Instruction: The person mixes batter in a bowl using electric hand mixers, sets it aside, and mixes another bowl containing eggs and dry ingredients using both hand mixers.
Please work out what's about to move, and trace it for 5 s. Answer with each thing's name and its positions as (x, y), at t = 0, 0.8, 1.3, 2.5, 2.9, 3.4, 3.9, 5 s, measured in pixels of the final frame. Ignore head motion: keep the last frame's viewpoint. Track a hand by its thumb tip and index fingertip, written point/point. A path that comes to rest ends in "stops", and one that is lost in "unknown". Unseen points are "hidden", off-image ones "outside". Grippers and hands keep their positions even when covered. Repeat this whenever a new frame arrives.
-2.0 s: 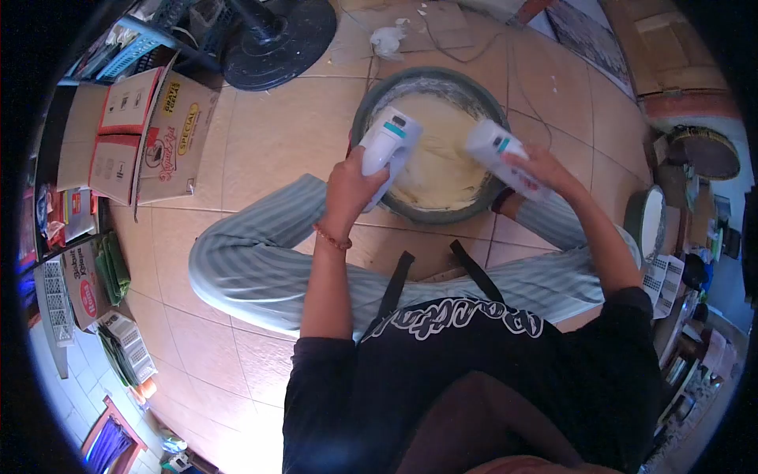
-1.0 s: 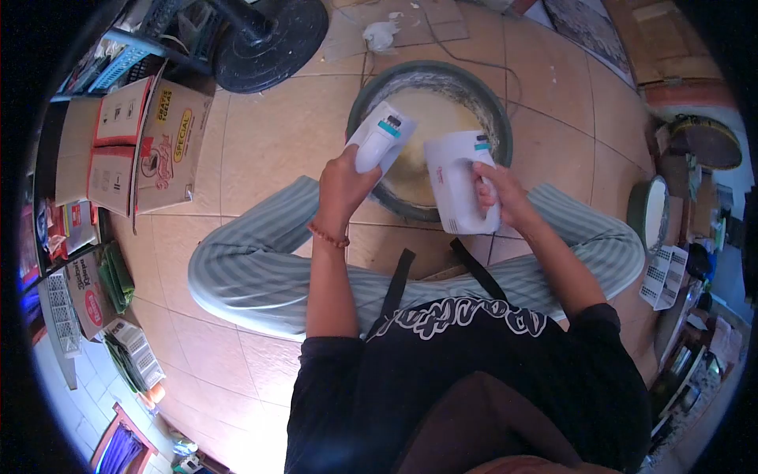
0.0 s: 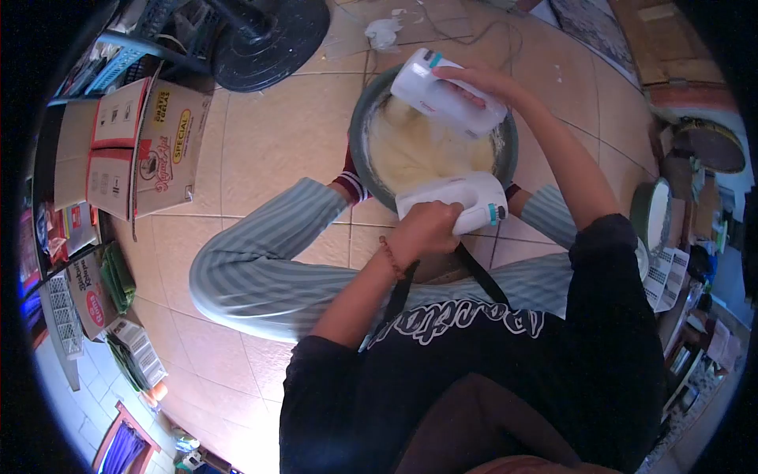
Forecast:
white electric hand mixer: (456, 201) (467, 194) (456, 194) (377, 150) (380, 147) (381, 150) (426, 189) (472, 190)
white electric hand mixer: (447, 94) (392, 149) (413, 116) (502, 206) (454, 215) (485, 175) (498, 111) (392, 141)
left hand: (451, 234)/(452, 219) (471, 237)/(468, 205) (466, 228)/(456, 206) (380, 167)/(359, 156) (386, 165)/(364, 157) (380, 173)/(364, 162) (422, 226)/(422, 201) (474, 232)/(470, 208)
right hand: (435, 76)/(451, 91) (378, 171)/(391, 156) (393, 98)/(406, 105) (484, 235)/(499, 220) (452, 212)/(461, 231) (512, 157)/(506, 167) (513, 92)/(512, 104) (374, 158)/(391, 146)

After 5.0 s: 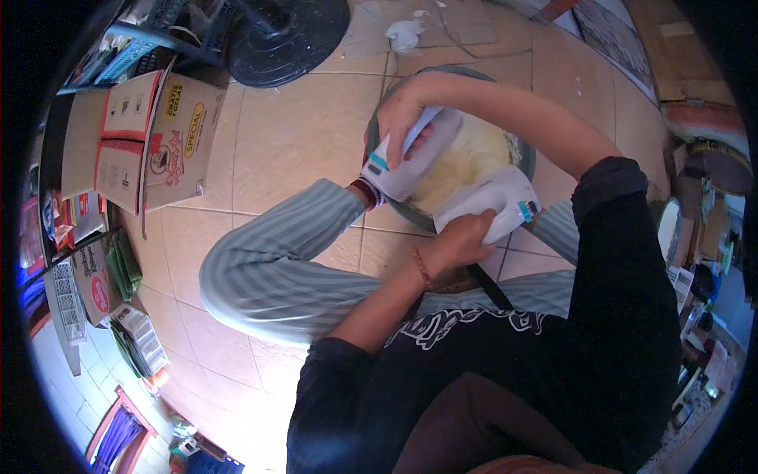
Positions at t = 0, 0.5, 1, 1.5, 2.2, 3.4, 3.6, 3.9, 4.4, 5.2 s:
white electric hand mixer: (489, 205) (480, 205) (455, 201) (403, 169) (404, 160) (473, 204) (477, 208) (479, 206) (472, 200) (421, 164)
white electric hand mixer: (413, 152) (449, 135) (505, 132) (523, 203) (479, 213) (446, 92) (424, 102) (406, 143) (419, 146) (528, 135)
left hand: (489, 247)/(486, 223) (485, 242)/(477, 220) (449, 231)/(436, 208) (402, 188)/(385, 173) (401, 180)/(387, 166) (475, 244)/(475, 215) (483, 247)/(483, 219) (485, 247)/(483, 214) (486, 241)/(474, 206) (424, 188)/(399, 171)
right hand: (395, 169)/(412, 156) (436, 120)/(452, 127) (510, 113)/(517, 126) (508, 231)/(522, 214) (494, 195)/(490, 211) (434, 66)/(452, 81) (400, 87)/(418, 94) (384, 155)/(399, 148) (397, 138)/(417, 141) (539, 113)/(543, 129)

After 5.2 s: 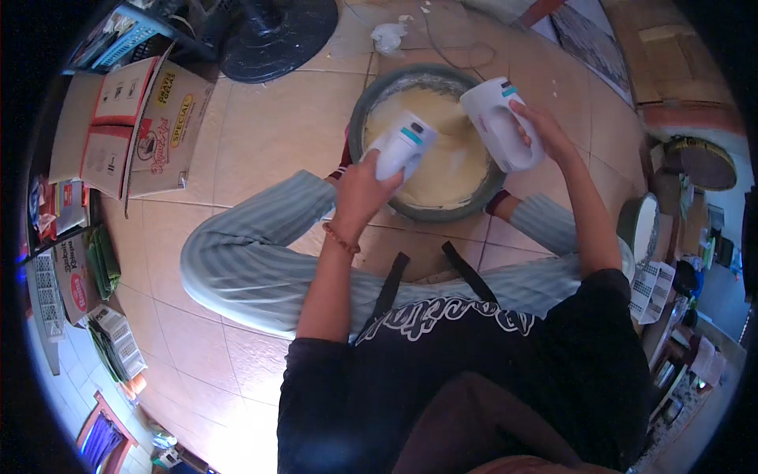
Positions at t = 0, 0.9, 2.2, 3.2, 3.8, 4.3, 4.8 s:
white electric hand mixer: (399, 149) (382, 137) (459, 196) (461, 188) (430, 171) (385, 147) (378, 141)
white electric hand mixer: (502, 124) (450, 207) (427, 84) (404, 136) (475, 97) (501, 179) (448, 216)
left hand: (401, 172)/(378, 156) (387, 157)/(364, 149) (462, 235)/(462, 210) (474, 227)/(464, 199) (429, 201)/(412, 179) (384, 161)/(362, 150) (379, 155)/(359, 146)
right hand: (513, 103)/(517, 120) (451, 203)/(453, 216) (420, 61)/(431, 73) (387, 135)/(401, 137) (490, 72)/(491, 87) (495, 193)/(504, 192) (443, 229)/(449, 233)

